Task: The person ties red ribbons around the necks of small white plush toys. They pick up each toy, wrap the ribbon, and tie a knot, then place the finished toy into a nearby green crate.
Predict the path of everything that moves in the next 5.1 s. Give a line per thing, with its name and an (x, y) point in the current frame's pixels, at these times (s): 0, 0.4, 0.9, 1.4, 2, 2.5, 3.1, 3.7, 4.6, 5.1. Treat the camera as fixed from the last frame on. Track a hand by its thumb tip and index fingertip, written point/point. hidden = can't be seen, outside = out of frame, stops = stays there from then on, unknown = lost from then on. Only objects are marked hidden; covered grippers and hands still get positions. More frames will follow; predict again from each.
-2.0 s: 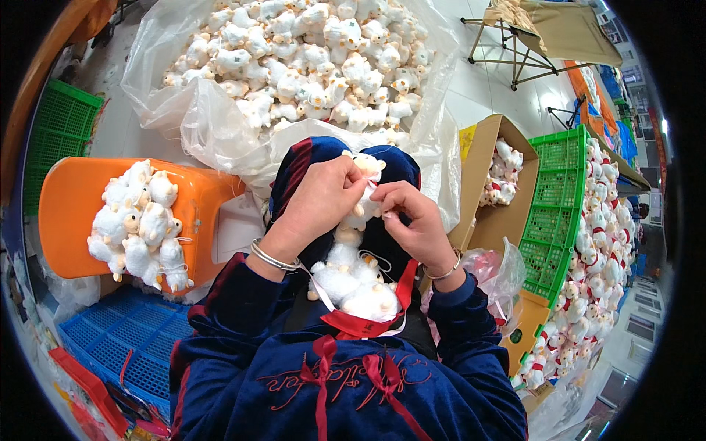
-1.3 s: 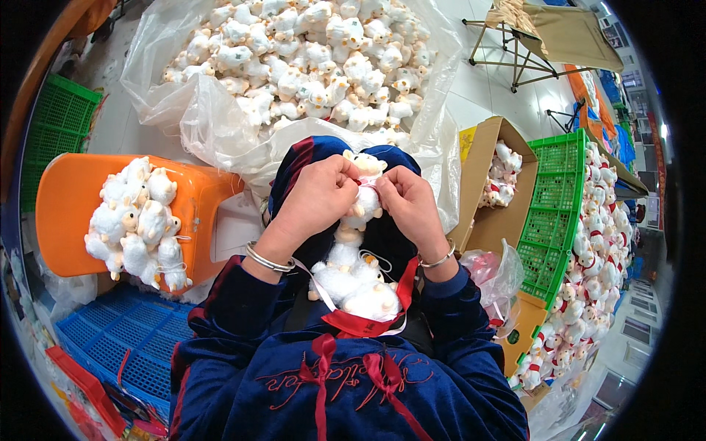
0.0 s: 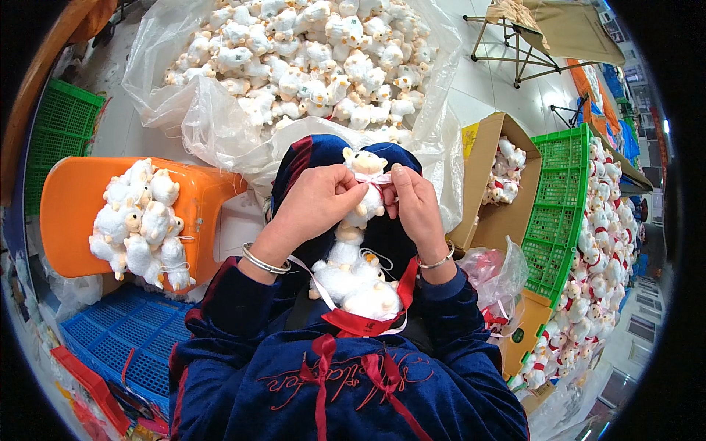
left hand: (362, 186)/(350, 195) (360, 201)/(349, 202) (363, 173)/(354, 180) (355, 173)/(346, 188) (363, 184)/(350, 189) (364, 188)/(352, 192) (364, 187)/(353, 193) (358, 179)/(355, 189) (358, 190)/(345, 190) (348, 180)/(340, 176)
right hand: (389, 171)/(384, 191) (379, 177)/(378, 190) (385, 178)/(384, 195) (396, 182)/(385, 197) (383, 180)/(381, 188) (387, 187)/(383, 172) (384, 174)/(382, 185) (378, 173)/(378, 188) stops

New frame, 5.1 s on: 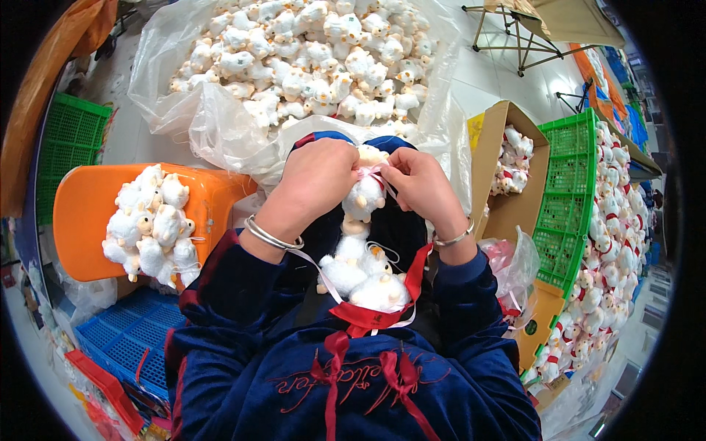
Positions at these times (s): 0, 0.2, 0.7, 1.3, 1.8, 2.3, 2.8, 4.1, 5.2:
left hand: (352, 175)/(344, 171) (356, 170)/(349, 169) (363, 168)/(353, 173) (364, 164)/(358, 174) (364, 168)/(363, 178) (367, 169)/(361, 178) (366, 169)/(360, 178) (376, 186)/(363, 180) (374, 175)/(368, 180)
right hand: (381, 167)/(387, 179) (382, 166)/(386, 177) (383, 176)/(384, 178) (383, 179)/(386, 173) (387, 176)/(382, 191) (381, 183)/(381, 191) (387, 184)/(390, 187) (407, 183)/(401, 192) (393, 172)/(396, 180)

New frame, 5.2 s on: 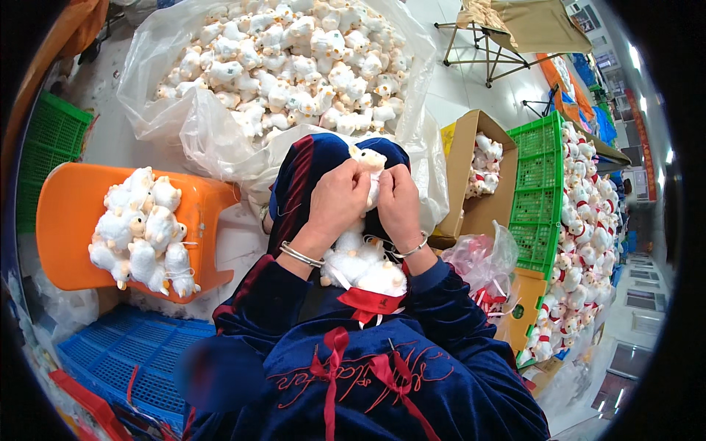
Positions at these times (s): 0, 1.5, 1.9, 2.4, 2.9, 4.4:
white plush alpaca toy: (371, 174) (354, 173) (509, 151) hidden hidden hidden
red bib with pink ribbon ties: (374, 179) (355, 177) hidden hidden hidden hidden
left hand: (367, 174)/(360, 179) (336, 185)/(332, 183) (327, 150)/(335, 133) (228, 195)/(238, 172) (379, 252)/(383, 246) (367, 293)/(360, 286)
right hand: (383, 171)/(384, 179) (350, 190)/(374, 159) (476, 179)/(504, 165) (422, 244)/(428, 228) (409, 247)/(414, 233) (417, 250)/(413, 247)

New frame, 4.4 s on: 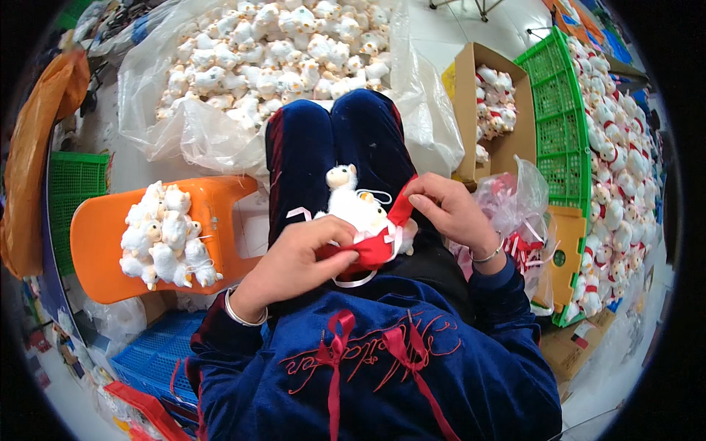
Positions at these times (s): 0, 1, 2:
red bib with pink ribbon ties: (364, 254) (231, 123) (305, 94)
red bib with pink ribbon ties: (402, 206) (351, 223) (348, 225)
left hand: (355, 254)/(347, 247) (209, 125)/(214, 108) (269, 94)/(289, 77)
right hand: (413, 200)/(410, 197) (363, 205)/(362, 198) (294, 177)/(284, 172)

